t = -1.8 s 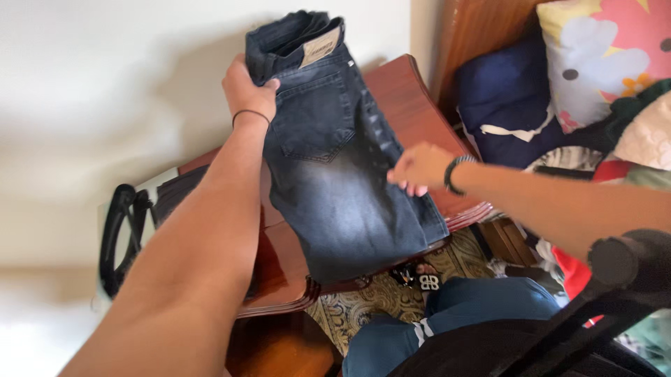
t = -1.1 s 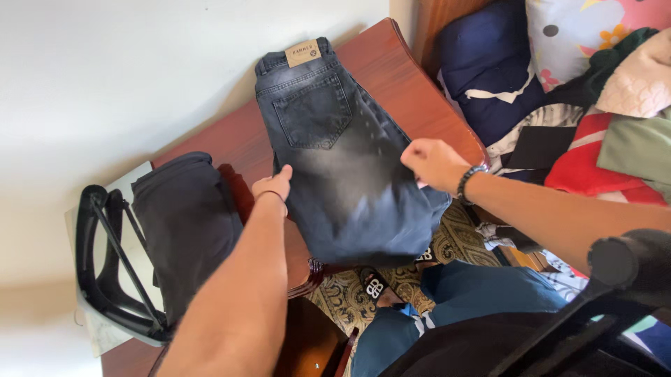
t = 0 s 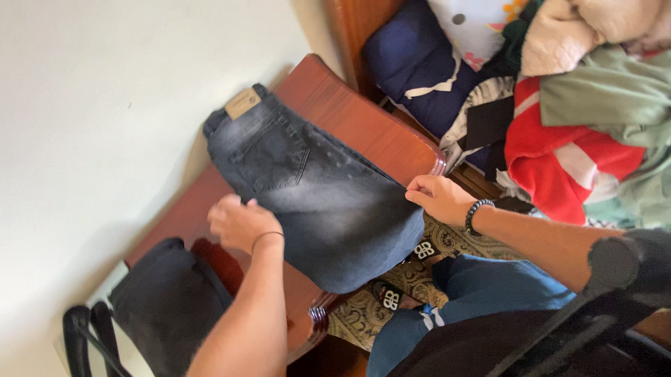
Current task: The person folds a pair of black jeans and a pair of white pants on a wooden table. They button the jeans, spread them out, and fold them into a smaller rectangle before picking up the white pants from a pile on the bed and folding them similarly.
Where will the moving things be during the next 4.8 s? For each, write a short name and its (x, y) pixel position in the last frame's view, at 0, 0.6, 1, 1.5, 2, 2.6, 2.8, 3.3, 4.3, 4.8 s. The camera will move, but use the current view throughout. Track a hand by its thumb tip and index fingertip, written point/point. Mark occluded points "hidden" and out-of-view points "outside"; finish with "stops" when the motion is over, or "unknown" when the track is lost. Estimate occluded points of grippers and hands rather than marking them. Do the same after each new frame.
black faded jeans: (315, 194) (332, 206) (330, 203) (342, 202) (341, 201) (333, 201) (331, 204) (324, 205) (318, 180) (324, 196)
left hand: (253, 206)/(242, 204) (340, 163)/(341, 159) (347, 149)/(346, 145) (349, 143)/(346, 137) (348, 146)/(346, 139) (322, 145)/(323, 129) (317, 143)/(321, 133) (302, 137)/(304, 134) (282, 241)/(266, 244) (294, 229)/(292, 242)
right hand: (408, 196)/(412, 197) (414, 199)/(415, 200) (424, 221)/(426, 212) (440, 218)/(442, 209) (441, 220)/(440, 203) (441, 213)/(447, 198) (434, 212)/(436, 199) (432, 213)/(432, 206) (439, 202)/(450, 202) (369, 167)/(378, 147)

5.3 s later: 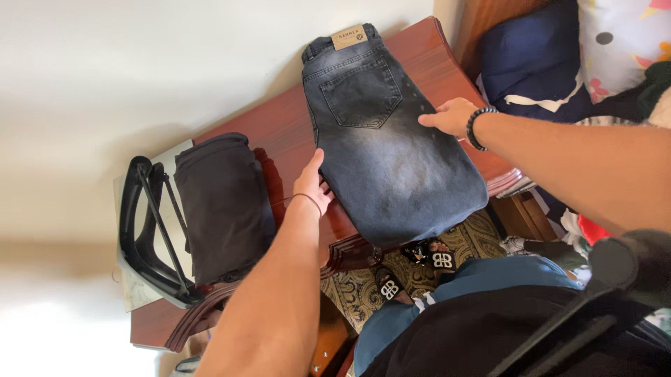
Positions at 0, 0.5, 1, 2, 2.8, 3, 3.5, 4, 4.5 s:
black faded jeans: (388, 147) (389, 147) (381, 153) (393, 131) (393, 134) (388, 134) (384, 125) (378, 56) (359, 25)
left hand: (322, 149)/(326, 160) (324, 149)/(316, 150) (292, 133)/(274, 129) (277, 102)/(263, 86) (276, 89)/(274, 86) (275, 88)/(276, 88) (267, 68)/(262, 68) outside outside
right hand: (421, 122)/(434, 118) (420, 89)/(415, 97) (439, 92)/(421, 72) (454, 3)/outside (444, 29)/(449, 2) (445, 36)/(453, 1) (428, 30)/(423, 26) outside outside

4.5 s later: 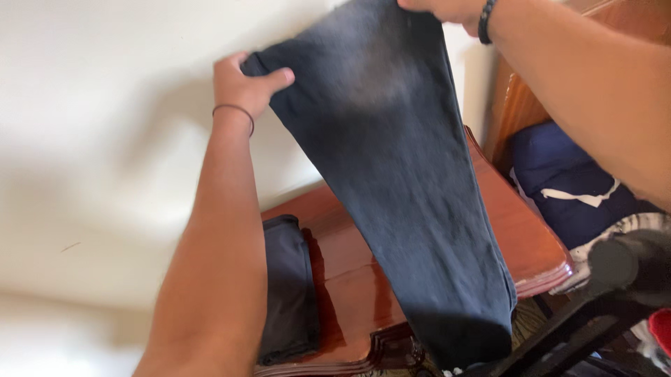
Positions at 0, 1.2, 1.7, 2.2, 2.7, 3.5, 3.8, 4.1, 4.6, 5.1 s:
black faded jeans: (393, 152) (381, 135) (399, 198) (407, 266) (410, 250) (388, 175) (383, 155) (398, 243) (422, 281) (416, 274)
left hand: (290, 75)/(248, 53) (286, 99)/(280, 92) (316, 172)/(310, 166) (334, 266)/(333, 254) (364, 241)/(357, 232) (289, 85)/(279, 78) (283, 87)/(263, 74) (341, 240)/(337, 227) (370, 274)/(362, 273) (387, 270)/(362, 273)

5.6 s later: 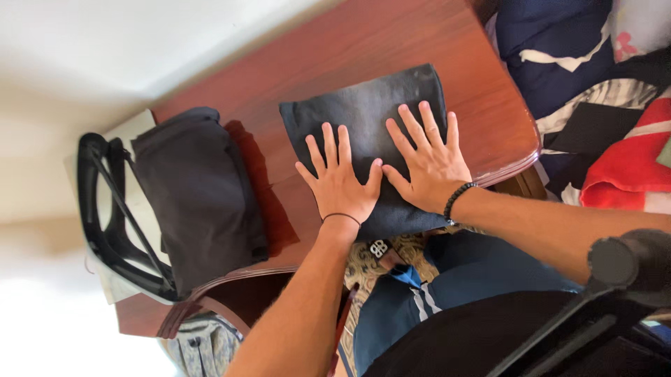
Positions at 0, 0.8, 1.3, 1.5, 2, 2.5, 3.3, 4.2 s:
black faded jeans: (369, 141) (365, 161) (353, 178) (265, 173) (221, 178) stops
left hand: (379, 164)/(339, 126) (348, 172)/(299, 186) (291, 173)/(292, 186) (187, 173)/(203, 181) (171, 184)/(123, 180) (224, 184)/(186, 165) (221, 182)/(170, 163) (263, 190)/(257, 182)
right hand: (385, 172)/(391, 122) (390, 173)/(426, 115) (386, 129)/(387, 143) (319, 124)/(312, 135) (256, 145)/(275, 110) (232, 196)/(225, 152) (230, 196)/(216, 148) (424, 147)/(418, 161)

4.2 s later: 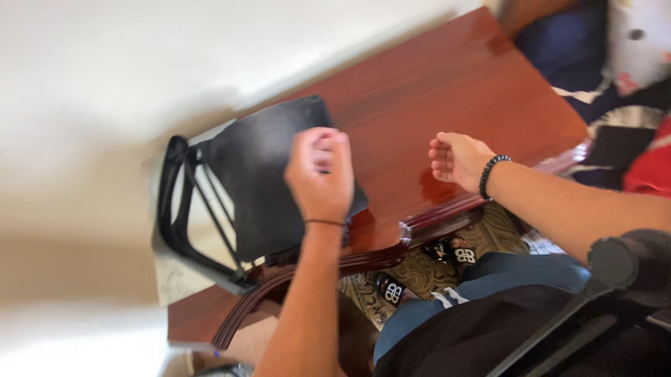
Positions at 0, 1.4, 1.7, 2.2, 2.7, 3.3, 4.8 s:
red, white and pink striped towel: (652, 162) (652, 162) (652, 162) (652, 162) (652, 162) (652, 162) outside
left hand: (338, 136)/(332, 134) outside outside outside outside outside outside
right hand: (439, 135)/(436, 146) outside outside outside outside outside outside

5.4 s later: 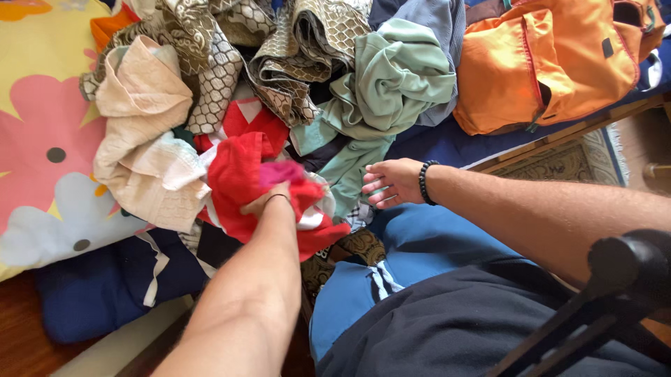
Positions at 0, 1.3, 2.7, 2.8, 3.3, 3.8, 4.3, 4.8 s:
red, white and pink striped towel: (267, 188) hidden (375, 70) (376, 72) (368, 87) (377, 104) (382, 108) (375, 131)
small white cloth: (316, 207) hidden (316, 119) (320, 111) (379, 124) (353, 211) stops
cream textured towel: (147, 136) (147, 136) (147, 136) (147, 136) (147, 136) (147, 136) (159, 164) (247, 178)
right hand: (369, 170)/(369, 181) (401, 152)/(393, 164) (423, 126)/(414, 148) (419, 123)/(413, 141) (434, 117)/(404, 138) (413, 149)/(424, 166) (405, 174)/(425, 193) (355, 197)/(359, 208)

